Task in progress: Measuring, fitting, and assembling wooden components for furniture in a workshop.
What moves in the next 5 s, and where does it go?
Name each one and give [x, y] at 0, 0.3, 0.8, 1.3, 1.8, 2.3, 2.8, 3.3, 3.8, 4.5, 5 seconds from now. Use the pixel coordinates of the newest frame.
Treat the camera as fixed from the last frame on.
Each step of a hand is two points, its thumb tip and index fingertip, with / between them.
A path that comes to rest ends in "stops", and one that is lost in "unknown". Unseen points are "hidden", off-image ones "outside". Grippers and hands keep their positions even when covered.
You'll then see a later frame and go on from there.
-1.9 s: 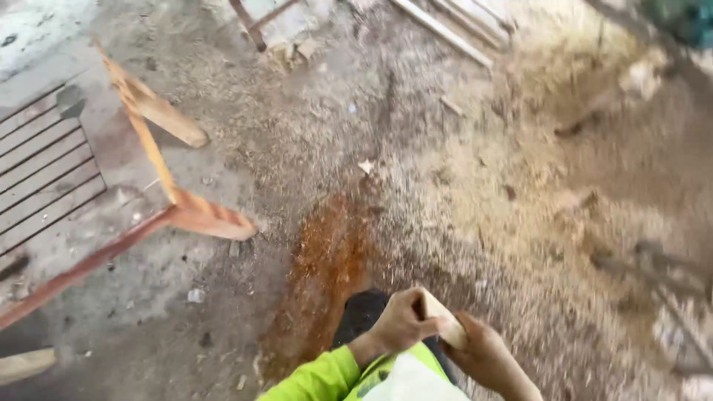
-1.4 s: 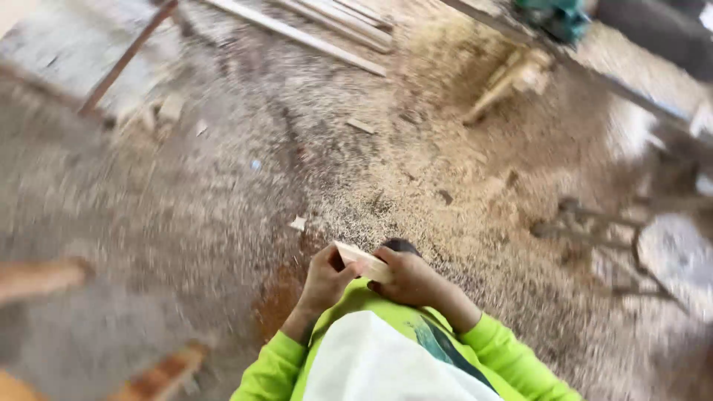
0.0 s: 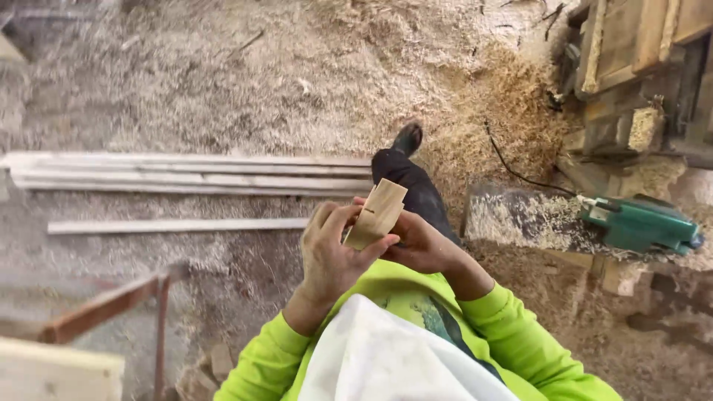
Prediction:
small grooved wooden block: [377, 214] [444, 60] outside outside outside outside stops
left hand: [396, 238]/[363, 210] [471, 57]/[441, 27] outside outside outside outside outside outside outside outside outside
right hand: [373, 250]/[358, 207] [449, 80]/[432, 50] outside outside outside outside outside outside outside outside outside

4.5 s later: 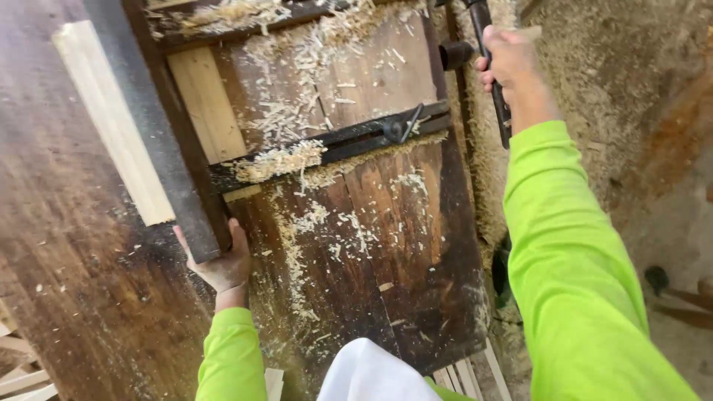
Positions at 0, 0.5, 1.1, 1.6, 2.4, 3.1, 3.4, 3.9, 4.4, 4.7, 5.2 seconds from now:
small grooved wooden block: [273, 384] [273, 384] [273, 384] [273, 384] [244, 354] [221, 363] [241, 364] [214, 367] [238, 366] [253, 366] [251, 357]
black claw hammer: [490, 56] [496, 192] [470, 217] [416, 272] [412, 295] stops
table saw fence with slotted rails: [156, 111] [159, 127] [180, 120] [176, 189] stops
left hand: [232, 222]/[179, 217] [232, 222]/[190, 212] [238, 223]/[185, 209] [231, 298]/[170, 273] [259, 392]/[228, 363] [257, 366]/[232, 363] [259, 370]/[228, 368] [237, 368]/[200, 372] unknown
right hand: [486, 33]/[475, 40] [493, 172]/[485, 179] [484, 197]/[466, 201] [420, 272]/[430, 259] [412, 356]/[450, 353] [405, 375]/[402, 373] [449, 307]/[439, 304] [426, 293]/[422, 289] [437, 297]/[437, 307] [446, 302]/[449, 298] [420, 342]/[415, 339]

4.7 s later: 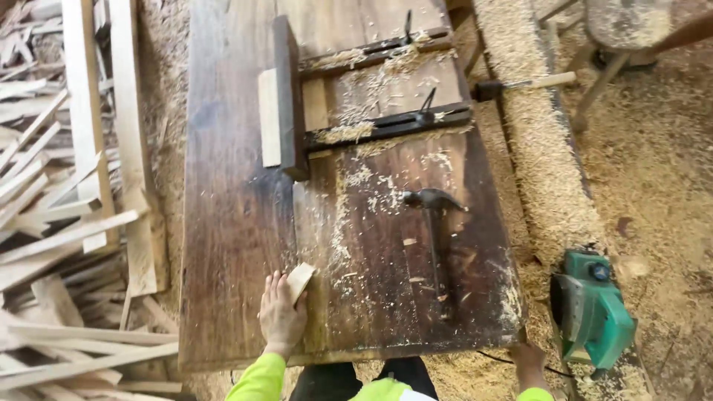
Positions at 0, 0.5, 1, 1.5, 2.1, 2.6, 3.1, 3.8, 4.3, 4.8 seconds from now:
small grooved wooden block: [299, 283] [294, 273] [218, 265] [192, 268] [192, 266] [183, 273] [185, 275] [182, 284] [254, 191] [294, 158]
left hand: [303, 294]/[283, 276] [299, 285]/[280, 266] [218, 268]/[233, 248] [186, 271]/[212, 258] [184, 283]/[194, 255] [167, 295]/[172, 268] [172, 288]/[178, 267] [183, 280]/[211, 279] [252, 199]/[257, 193] [292, 158]/[290, 155]
right hand: [509, 340]/[515, 340] [468, 366]/[465, 368] [344, 390]/[359, 388] [193, 311]/[236, 281] [185, 304]/[208, 275] [186, 311]/[196, 290] [190, 312]/[204, 289] [212, 273]/[196, 260] [317, 260]/[347, 243] [321, 258]/[347, 240]

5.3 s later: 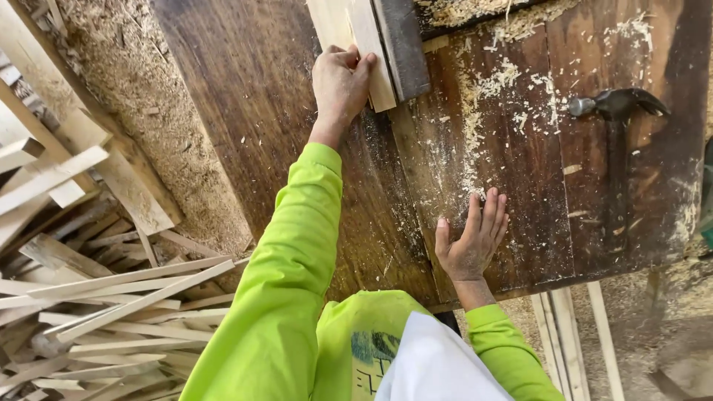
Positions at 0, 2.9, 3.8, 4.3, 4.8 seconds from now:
small grooved wooden block: [371, 58] hidden [443, 241] [540, 295] [600, 400]
left hand: [370, 54]/[360, 61] outside [438, 269]/[446, 241] [542, 312]/[533, 288] outside/[589, 381]
right hand: [446, 219]/[477, 192] [446, 214]/[480, 188] [533, 261]/[560, 243] [611, 256]/[623, 231] outside/[641, 393]

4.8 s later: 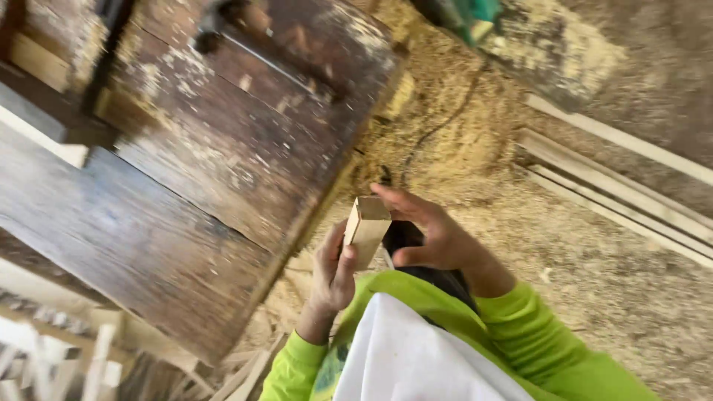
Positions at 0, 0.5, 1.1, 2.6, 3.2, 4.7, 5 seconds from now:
small grooved wooden block: [367, 231] outside outside outside hidden hidden hidden
left hand: [353, 248]/[358, 222] outside outside outside unknown
right hand: [395, 248]/[377, 194] outside outside outside unknown

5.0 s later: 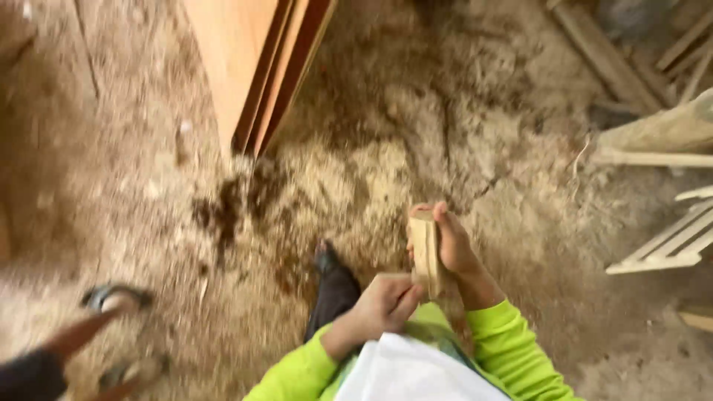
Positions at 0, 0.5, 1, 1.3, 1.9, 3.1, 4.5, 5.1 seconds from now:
small grooved wooden block: [424, 252] [395, 40] outside outside outside outside outside outside
left hand: [414, 296]/[403, 304] [371, 81]/[355, 63] outside outside outside outside outside outside
right hand: [447, 204]/[415, 210] outside/[398, 6] outside outside outside outside outside outside

